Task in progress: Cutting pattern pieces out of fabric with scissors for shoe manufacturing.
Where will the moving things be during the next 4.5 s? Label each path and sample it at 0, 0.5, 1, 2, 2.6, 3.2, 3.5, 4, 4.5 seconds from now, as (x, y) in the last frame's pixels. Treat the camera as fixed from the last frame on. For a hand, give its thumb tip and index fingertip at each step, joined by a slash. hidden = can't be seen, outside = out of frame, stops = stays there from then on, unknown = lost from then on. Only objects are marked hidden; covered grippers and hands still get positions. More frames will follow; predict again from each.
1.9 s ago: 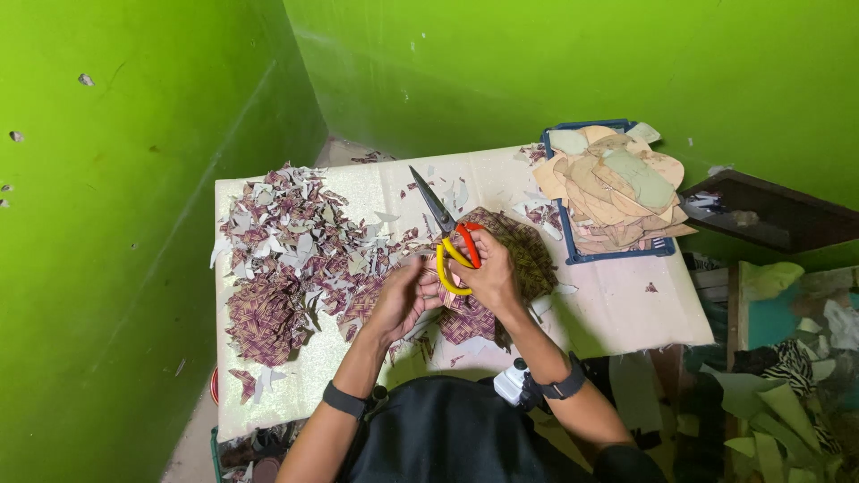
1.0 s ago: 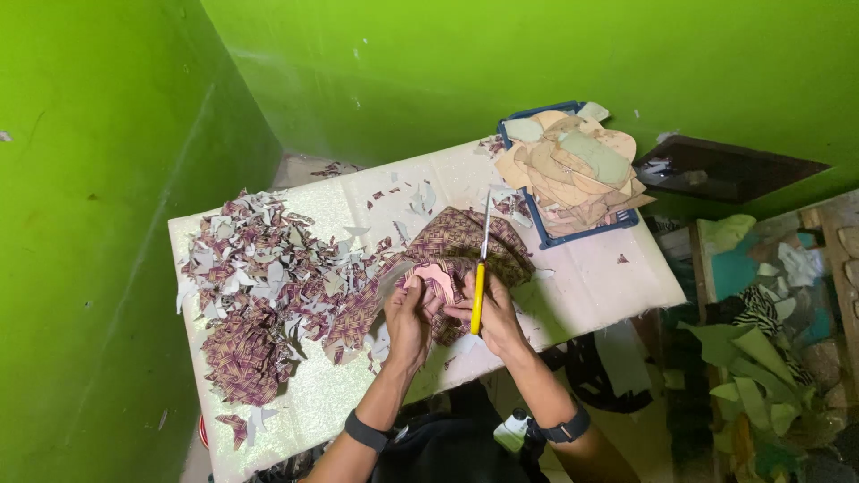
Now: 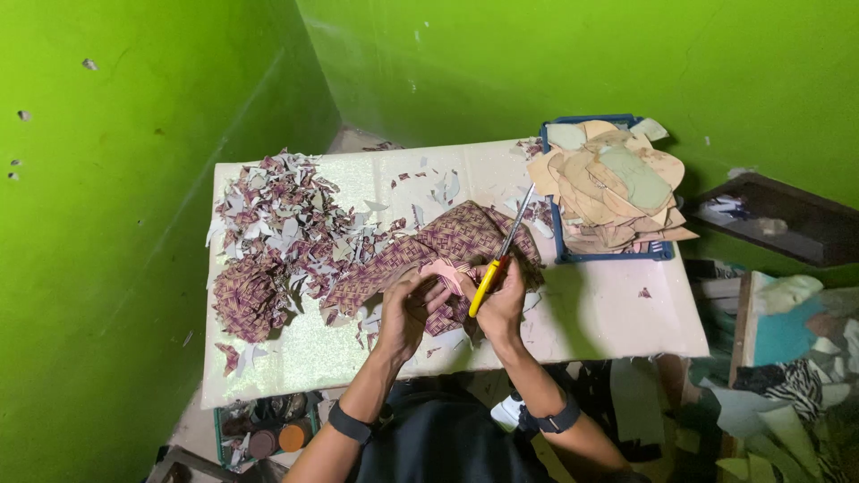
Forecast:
scissors with yellow and red handles: (498, 260) (502, 263) (520, 326) (509, 341) (515, 347) (516, 344) (518, 347) (516, 340) (517, 337)
pink paper pattern template: (442, 272) (443, 279) (430, 275) (460, 291) (457, 292) (462, 298) (462, 300) (463, 291) (465, 292)
left hand: (414, 279)/(420, 281) (459, 286)/(446, 276) (446, 282)/(415, 262) (477, 298)/(450, 277) (475, 302)/(452, 281) (478, 307)/(458, 290) (479, 309)/(461, 294) (481, 308)/(439, 276) (482, 308)/(442, 271)
right hand: (458, 276)/(481, 264) (467, 283)/(489, 269) (512, 331)/(513, 332) (517, 350)/(504, 366) (524, 365)/(523, 384) (527, 359)/(520, 379) (526, 360)/(518, 379) (533, 355)/(523, 373) (536, 351)/(525, 371)

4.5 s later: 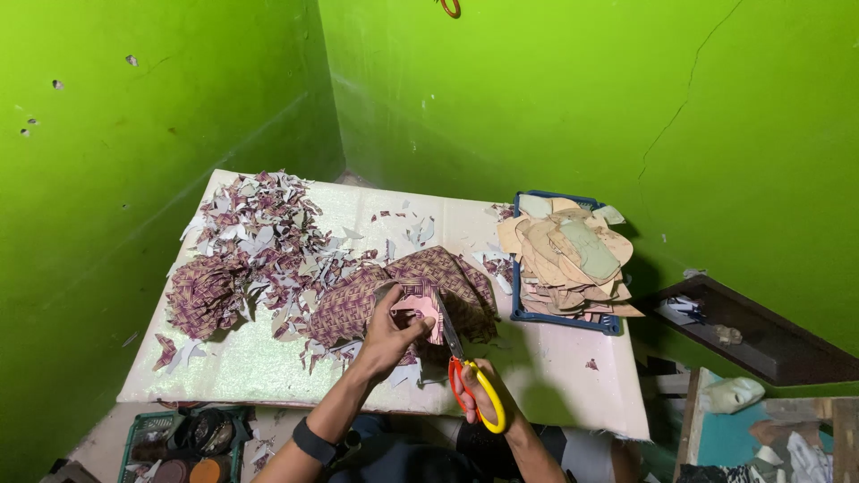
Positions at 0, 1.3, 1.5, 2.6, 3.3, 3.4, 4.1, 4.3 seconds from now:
scissors with yellow and red handles: (459, 356) (471, 357) (473, 356) (449, 296) (363, 267) (353, 263) (273, 242) (267, 234)
pink paper pattern template: (419, 306) (430, 329) (430, 332) (338, 259) (327, 300) (312, 293) (222, 262) (209, 248)
purple and tan patterned fabric: (416, 284) (420, 288) (424, 288) (416, 324) stops
left hand: (431, 321)/(403, 285) (429, 352)/(426, 302) (424, 356)/(428, 304) (345, 282)/(350, 247) (328, 321)/(321, 256) (314, 315)/(314, 261) (218, 265)/(220, 262) (204, 255)/(208, 239)
right hand: (472, 368)/(462, 393) (489, 374)/(476, 388) (494, 374)/(480, 389) (438, 309)/(435, 314) (338, 295)/(351, 281) (326, 286)/(340, 275) (239, 259)/(253, 250) (233, 246)/(247, 240)

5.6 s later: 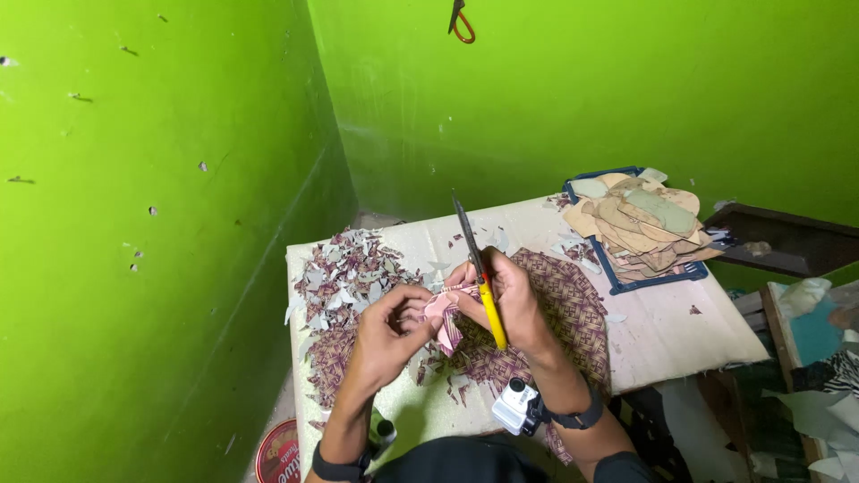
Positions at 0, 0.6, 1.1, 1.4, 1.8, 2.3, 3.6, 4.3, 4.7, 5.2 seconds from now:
scissors with yellow and red handles: (482, 278) (497, 275) (497, 280) (494, 283) (496, 285) (495, 287) (487, 285) (506, 352) (493, 346) (491, 337)
pink paper pattern template: (443, 311) (444, 321) (452, 323) (452, 322) (453, 322) (456, 323) (442, 334) (430, 270) (445, 264) (447, 259)
left hand: (438, 322)/(436, 303) (447, 340)/(448, 301) (457, 338)/(455, 302) (459, 338)/(458, 303) (464, 341)/(457, 303) (465, 345)/(458, 304) (450, 356)/(450, 305) (437, 295)/(463, 240) (450, 284)/(475, 225) (454, 280)/(477, 224)
right hand: (454, 297)/(463, 278) (463, 290)/(482, 282) (467, 292)/(486, 279) (464, 293)/(484, 281) (464, 292)/(486, 281) (465, 293)/(484, 282) (457, 295)/(468, 282) (508, 382)/(485, 344) (474, 360)/(472, 340) (476, 347)/(475, 335)

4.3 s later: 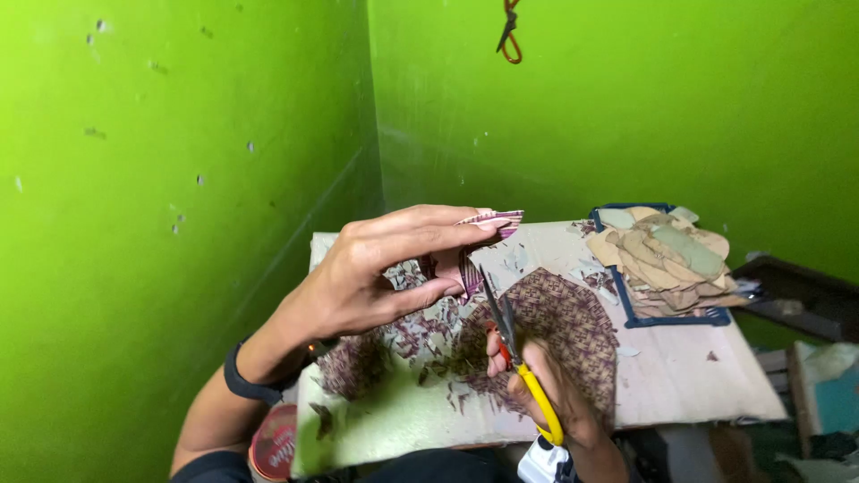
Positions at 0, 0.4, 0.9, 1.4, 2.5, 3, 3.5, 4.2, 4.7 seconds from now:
scissors with yellow and red handles: (515, 358) (503, 351) (502, 343) (500, 342) (501, 339) (501, 337) (539, 360) (546, 361) (539, 357)
pink paper pattern template: (452, 260) (467, 257) (470, 253) (473, 256) (475, 265) (472, 269) (416, 276) (414, 314) (419, 324)
left hand: (456, 286)/(488, 235) (469, 277)/(500, 223) (474, 275)/(502, 222) (474, 280)/(507, 221) (477, 292)/(512, 234) (477, 301)/(508, 237) (406, 313)/(453, 259) (384, 349)/(454, 312) (392, 368)/(462, 324)
right hand: (515, 386)/(495, 349) (482, 361)/(483, 343) (486, 349)/(486, 340) (486, 356)/(490, 354) (493, 369)/(484, 344) (486, 359)/(488, 345) (554, 388)/(518, 360) (556, 393)/(541, 368) (562, 394)/(538, 365)

